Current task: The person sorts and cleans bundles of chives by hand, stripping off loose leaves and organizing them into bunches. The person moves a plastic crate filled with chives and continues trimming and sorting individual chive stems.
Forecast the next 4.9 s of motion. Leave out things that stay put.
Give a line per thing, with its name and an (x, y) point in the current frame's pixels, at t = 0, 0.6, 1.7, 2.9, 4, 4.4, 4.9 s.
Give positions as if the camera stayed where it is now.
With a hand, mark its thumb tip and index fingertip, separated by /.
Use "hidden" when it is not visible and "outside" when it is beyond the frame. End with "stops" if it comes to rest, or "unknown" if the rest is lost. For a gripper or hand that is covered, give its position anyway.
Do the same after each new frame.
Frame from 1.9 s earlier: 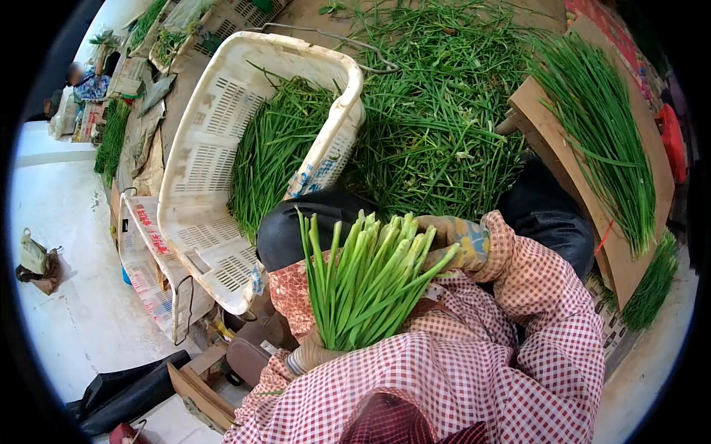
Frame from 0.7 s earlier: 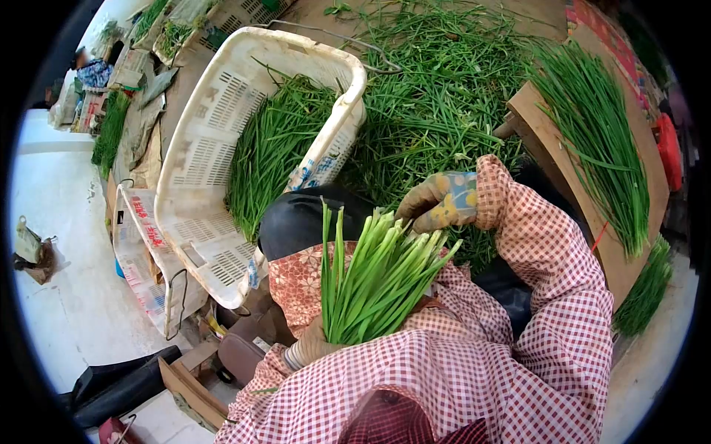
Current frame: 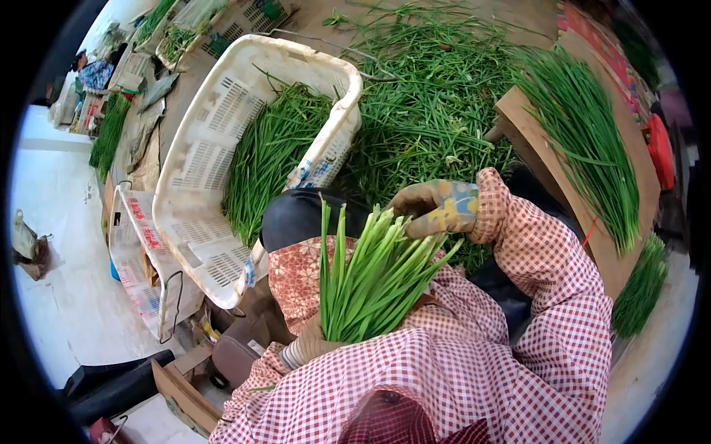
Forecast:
bunch of trimmed chives: (369, 275) (364, 271) (368, 275) (387, 269) (331, 273) (329, 274) (325, 275)
left hand: (353, 350)/(357, 302) (350, 346)/(355, 295) (360, 345)/(355, 292) (369, 337)/(367, 282) (320, 347)/(340, 311) (311, 348)/(337, 312) (308, 350)/(333, 313)
right hand: (411, 231)/(389, 217) (403, 203)/(400, 197) (389, 245)/(376, 223) (382, 189)/(380, 187) (455, 218)/(453, 197) (423, 241)/(405, 203) (355, 249)/(348, 229)

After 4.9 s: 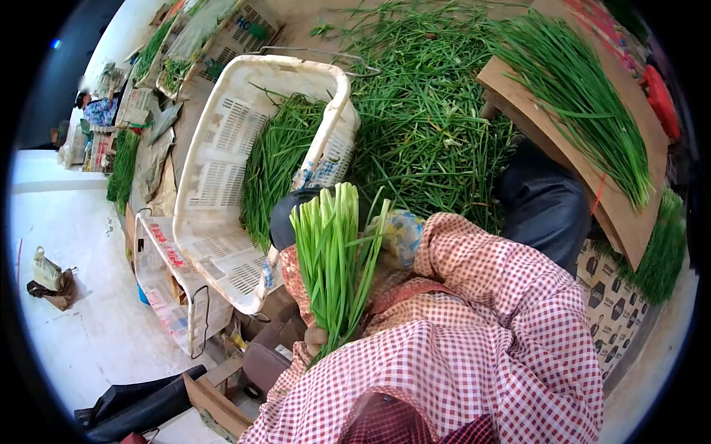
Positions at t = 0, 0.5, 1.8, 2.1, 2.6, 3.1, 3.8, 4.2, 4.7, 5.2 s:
bunch of trimmed chives: (333, 266) (343, 261) (344, 263) (361, 245) (414, 267) (430, 294) (412, 299) (418, 277) (540, 110) (419, 202)
left hand: (322, 341)/(345, 303) (323, 336)/(346, 297) (342, 340)/(347, 287) (356, 330)/(353, 264) (399, 339)/(414, 269) (434, 281)/(422, 243) (414, 263)/(408, 236) (404, 242)/(399, 232) (385, 268)/(385, 228) (384, 236)/(448, 205)
right hand: (364, 240)/(356, 223) (428, 174)/(422, 149) (462, 201)/(459, 165) (436, 212)/(368, 174) (438, 229)/(406, 157) (428, 260)/(425, 179) (444, 229)/(428, 169) (407, 236)/(419, 178) unknown

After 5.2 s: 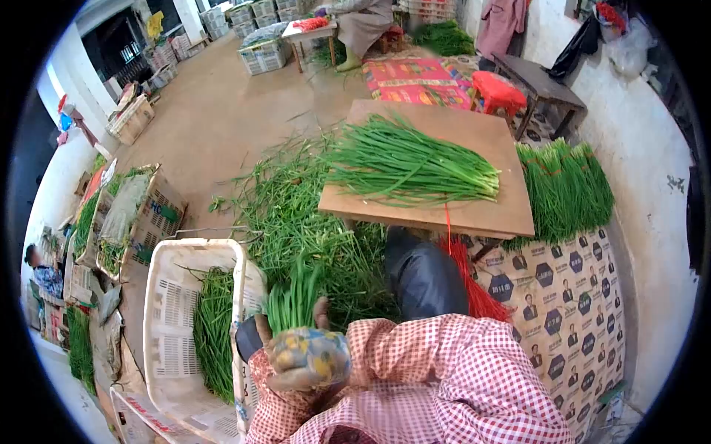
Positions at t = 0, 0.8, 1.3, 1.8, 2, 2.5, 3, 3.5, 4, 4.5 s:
bunch of trimmed chives: (294, 305) (552, 122) (429, 117) (385, 163) (393, 178) (408, 149) hidden hidden hidden hidden
large bundle of cleaned chives: (409, 164) (409, 164) (409, 164) (409, 164) (409, 164) (409, 164) (409, 164) (409, 164) (401, 163) (395, 159)
left hand: (270, 324)/(308, 298) (535, 201)/(533, 173) (465, 173)/(463, 159) (424, 176)/(412, 154) (433, 190)/(428, 169) (309, 124)/(311, 123) (466, 197)/(485, 158) (455, 189)/(465, 156) (461, 193)/(461, 152) (456, 189)/(465, 148)
right hand: (298, 394)/(269, 377) (537, 153)/(547, 125) (492, 140)/(487, 110) (450, 239)/(461, 176) (449, 223)/(453, 188) (484, 174)/(473, 155) (483, 188)/(473, 160) (487, 162)/(488, 137) (464, 169)/(456, 160) (469, 199)/(460, 172)

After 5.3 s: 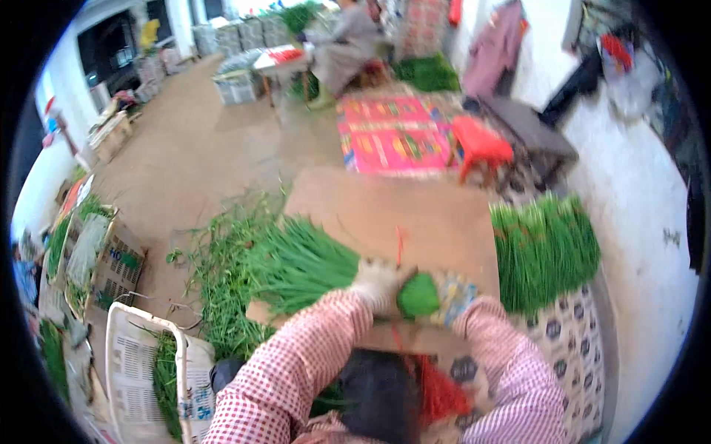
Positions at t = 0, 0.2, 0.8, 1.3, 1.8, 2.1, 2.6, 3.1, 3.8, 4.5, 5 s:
large bundle of cleaned chives: (333, 275) (346, 278) (351, 277) (249, 265) stops
white plastic crate of chives: (158, 372) (158, 372) (158, 372) (158, 372) (158, 372) (158, 372) (158, 417) (167, 417) (171, 415) stops
bunch of untrimmed chives: hidden hidden hidden hidden hidden hidden hidden hidden hidden (167, 424) (164, 409)
left hand: (397, 319)/(410, 264) (397, 319)/(410, 268) (395, 318)/(407, 268) (370, 357)/(379, 326) outside outside outside outside/(190, 443) outside/(189, 440) (185, 439)/(183, 435) (156, 436)/(161, 435)
right hand: (422, 320)/(433, 270) (434, 322)/(452, 270) (413, 262)/(417, 243) (411, 314)/(409, 264) (380, 245)/(371, 212) (207, 358)/(188, 345) (178, 404)/(170, 397) (178, 403)/(171, 397) (177, 403)/(171, 397) (180, 429)/(158, 422) (155, 405)/(157, 409)

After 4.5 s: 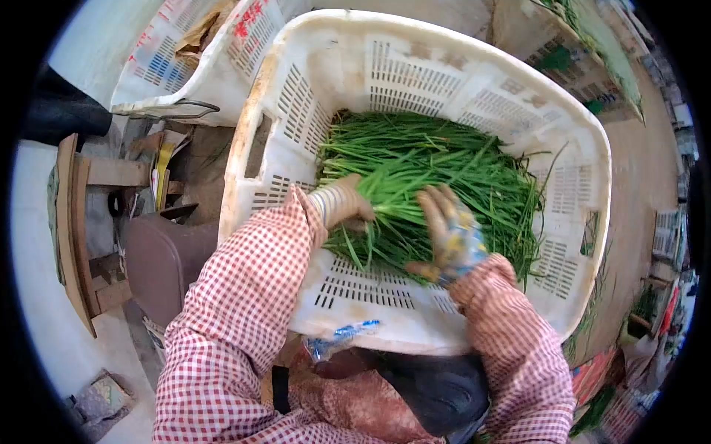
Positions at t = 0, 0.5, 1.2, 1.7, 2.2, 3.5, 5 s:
bunch of untrimmed chives: (405, 191) (445, 201) (433, 208) (411, 227) (421, 217) (440, 194) (650, 326)
left hand: (369, 219)/(368, 192) (369, 158)/(368, 157) (339, 188)/(332, 152) (340, 200)/(333, 170) (344, 187)/(340, 156) (382, 196)/(382, 128) (401, 228)/(396, 189)
right hand: (416, 265)/(425, 197) (450, 174)/(436, 167) (427, 183)/(416, 177) (404, 213)/(405, 201) (411, 212)/(414, 191) (428, 183)/(429, 161) unknown

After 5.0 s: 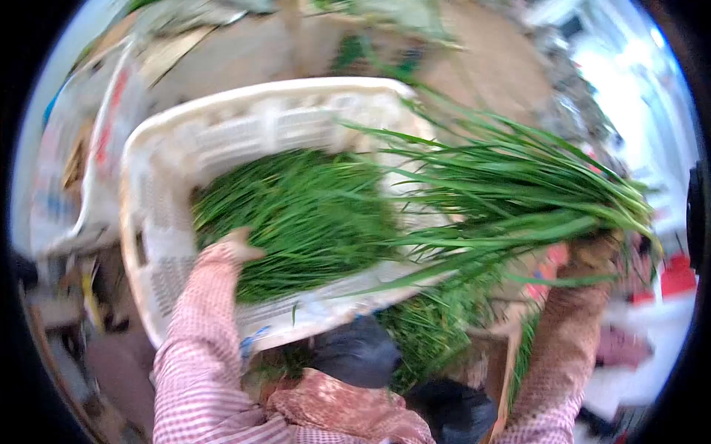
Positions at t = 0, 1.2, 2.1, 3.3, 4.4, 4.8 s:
bunch of untrimmed chives: (522, 189) (527, 389) (614, 331) (486, 376) (484, 341) (477, 305)
left hand: (260, 254)/(246, 227) (529, 405)/(537, 368) (602, 344)/(591, 333) (524, 348)/(534, 320) (519, 308)/(515, 307) (486, 278)/(487, 262)
right hand: (617, 211)/(605, 184) outside (605, 357)/(608, 324) (497, 439)/(486, 430) (503, 419)/(507, 408) (481, 408)/(495, 379)

